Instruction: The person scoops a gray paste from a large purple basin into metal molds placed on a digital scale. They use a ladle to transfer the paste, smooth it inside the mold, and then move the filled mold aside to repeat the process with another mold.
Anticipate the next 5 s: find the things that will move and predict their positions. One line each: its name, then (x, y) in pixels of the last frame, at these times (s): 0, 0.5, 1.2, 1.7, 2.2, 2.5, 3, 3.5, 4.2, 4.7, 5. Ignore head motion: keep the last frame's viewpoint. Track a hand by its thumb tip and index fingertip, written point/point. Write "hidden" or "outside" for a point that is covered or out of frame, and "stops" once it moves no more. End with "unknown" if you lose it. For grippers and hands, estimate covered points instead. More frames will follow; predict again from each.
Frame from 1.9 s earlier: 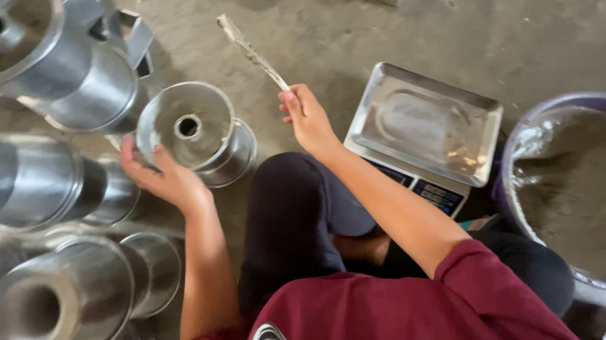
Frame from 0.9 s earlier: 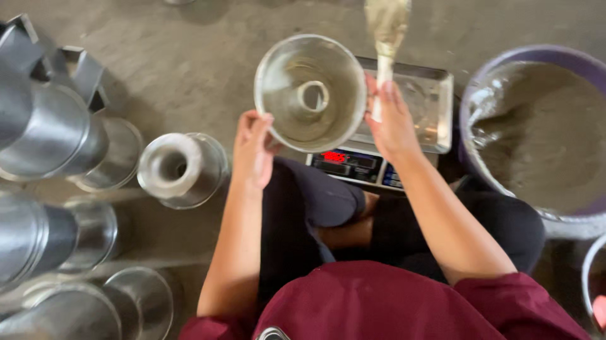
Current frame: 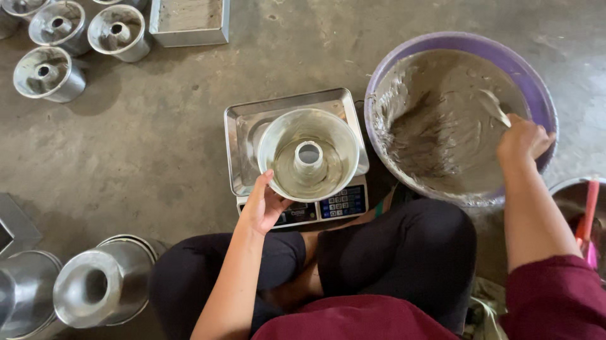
white plastic ladle: (496, 109) (442, 101) (423, 163) (408, 149) (437, 80) (403, 105) (412, 95) (475, 152) (449, 94) (390, 100) (361, 111)
round metal tube mold: (309, 155) (319, 153) (319, 152) (314, 153) (381, 151) (383, 157) (360, 151) (320, 153) (342, 150) (366, 140) (352, 137)
left hand: (269, 173)/(281, 169) (278, 169)/(289, 165) (277, 168)/(288, 164) (273, 169)/(282, 164) (341, 155)/(349, 154) (339, 157)/(346, 156) (328, 166)/(323, 157) (277, 175)/(292, 171) (312, 180)/(310, 168) (342, 169)/(328, 158) (323, 166)/(315, 157)
right hand: (511, 124)/(506, 115) (462, 105)/(468, 104) (449, 168)/(451, 165) (419, 158)/(416, 161) (472, 93)/(474, 89) (473, 105)/(468, 106) (455, 113)/(451, 108) (499, 153)/(502, 161) (455, 118)/(453, 114) (436, 97)/(435, 100) (397, 112)/(396, 110)

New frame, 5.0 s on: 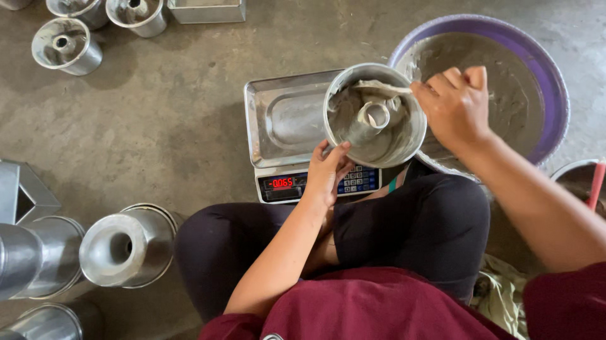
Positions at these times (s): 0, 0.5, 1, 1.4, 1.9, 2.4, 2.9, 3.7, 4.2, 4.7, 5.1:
white plastic ladle: (386, 89) (452, 153) (428, 143) (411, 56) (346, 89) (412, 42) (461, 147) (437, 118) (422, 100) (315, 121) (423, 69)
round metal tube mold: (375, 116) (357, 120) (338, 117) (349, 112) (316, 110) (310, 112) stops
left hand: (345, 145)/(335, 139) (324, 156)/(325, 152) (308, 156)/(311, 154) (331, 150)/(328, 145) (308, 148)/(304, 145) (307, 152)/(299, 150) (263, 160)/(258, 154) stops
right hand: (422, 89)/(422, 88) (473, 149)/(473, 149) (434, 146)/(438, 155) (440, 85)/(440, 82) (373, 90)/(376, 88) (416, 84)/(412, 76) (470, 147)/(478, 145) (456, 125)/(447, 124) (432, 116)/(424, 117) (333, 138)/(334, 132) (434, 100)/(423, 97)

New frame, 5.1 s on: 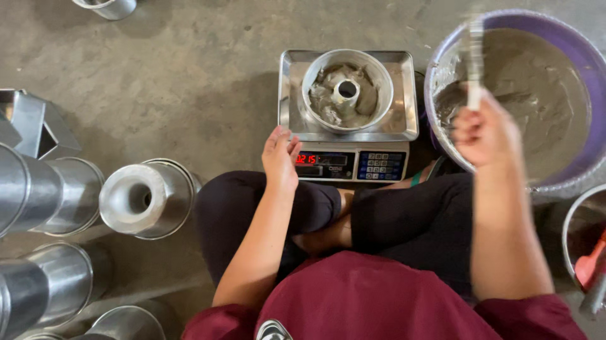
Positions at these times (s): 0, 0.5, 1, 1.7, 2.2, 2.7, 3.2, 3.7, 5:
white plastic ladle: (474, 61) (470, 148) (469, 106) (434, 64) (343, 107) (330, 83) (341, 55) (323, 61) (342, 62)
round metal tube mold: (347, 92) (347, 92) (347, 92) (347, 92) (345, 90) (348, 90) (338, 87) (335, 88) (331, 88)
left hand: (286, 134)/(282, 128) (284, 132)/(279, 127) (284, 132)/(278, 125) (287, 128)/(283, 122) (314, 113)/(312, 107) (318, 114)/(312, 101) (319, 120)/(314, 119) (300, 102)/(299, 100) (300, 111)/(299, 112)
right hand: (480, 96)/(468, 92) (492, 148)/(491, 146) (491, 123)/(482, 113) (446, 101)/(443, 93) (360, 99)/(358, 99) (343, 82)/(338, 70) (351, 34)/(358, 17) (329, 40)/(334, 35) (365, 64)/(366, 59)

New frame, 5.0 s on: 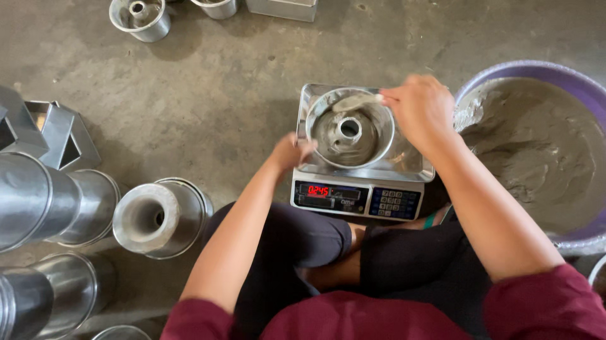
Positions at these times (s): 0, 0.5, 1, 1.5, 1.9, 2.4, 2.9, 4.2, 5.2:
white plastic ladle: (362, 100) (365, 102) (377, 76) (358, 61) (373, 46) (232, 91) (154, 162) (490, 96) (502, 149)
round metal tube mold: (349, 128) (352, 127) (286, 86) (236, 60) outside hidden hidden hidden hidden
round metal tube mold: (157, 218) (157, 218) (157, 218) (157, 218) (157, 218) (157, 218) (159, 210) (400, 150) (371, 139)
left hand: (316, 142)/(314, 142) (320, 146)/(317, 147) (254, 110)/(260, 111) (226, 80)/(224, 76) (359, 49)/(364, 38) (233, 164)/(219, 146) (192, 212)/(166, 190) (349, 151)/(359, 148) (322, 143)/(334, 142)
right hand: (384, 104)/(385, 99) (388, 109)/(389, 103) (404, 104)/(409, 87) (377, 86)/(381, 72) (393, 80)/(398, 67) (257, 130)/(261, 134) (182, 180)/(195, 185) (483, 133)/(470, 139) (532, 167)/(519, 155)

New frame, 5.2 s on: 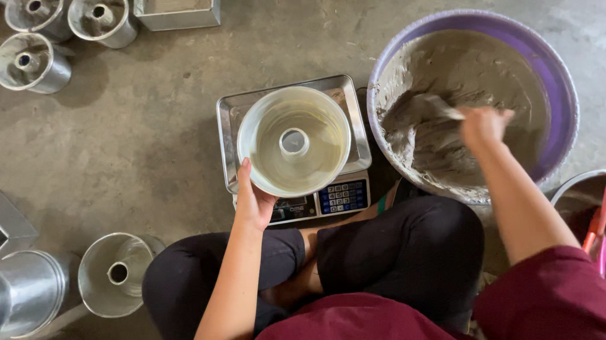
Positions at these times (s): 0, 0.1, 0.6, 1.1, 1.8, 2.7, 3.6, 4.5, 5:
white plastic ladle: (441, 108) (409, 130) (415, 141) (438, 143) (446, 89) (400, 120) (411, 143) (377, 112) (464, 93)
round metal tube mold: (294, 142) (291, 144) (290, 144) (308, 152) (351, 160) (387, 163) (321, 149) (358, 149) (354, 147)
left hand: (245, 159)/(263, 152) (243, 162)/(261, 154) (243, 163)/(263, 157) (257, 163)/(283, 156) (308, 169)/(315, 163) (368, 173)/(336, 148) (275, 167)/(293, 162) (337, 178)/(320, 156) (334, 177)/(332, 169)
right hand: (472, 119)/(459, 109) (444, 121)/(435, 121) (439, 131)/(434, 132) (468, 148)/(467, 149) (453, 116)/(450, 112) (453, 117)/(447, 117) (420, 152)/(426, 159) (429, 106)/(420, 104) (486, 124)/(484, 115)

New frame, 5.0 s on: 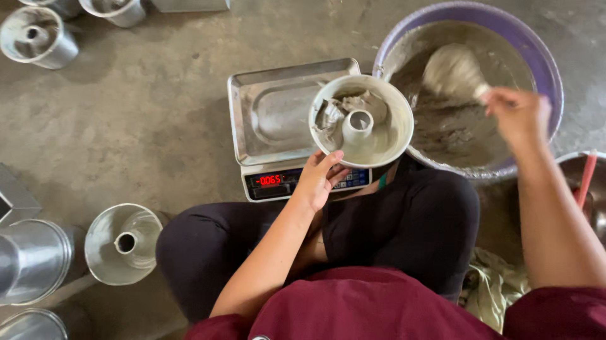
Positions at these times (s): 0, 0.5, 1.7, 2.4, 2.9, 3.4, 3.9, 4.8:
white plastic ladle: (462, 77) (465, 148) (392, 63) (372, 28) (445, 117) (435, 140) (299, 110) (426, 80)
round metal tube mold: (361, 122) (346, 117) (355, 101) (293, 110) stops
left hand: (339, 153)/(336, 149) (314, 150)/(320, 146) (349, 141)/(332, 133) (291, 138)/(289, 137) (241, 156)/(239, 149) (236, 153)/(234, 144) (282, 141)/(281, 133) (271, 157)/(268, 143)
right hand: (481, 106)/(480, 99) (493, 143)/(491, 148) (436, 65)/(443, 65) (391, 69)/(388, 61) (457, 131)/(461, 130) (446, 138)/(455, 139) (339, 115)/(335, 116) (443, 98)/(440, 100)

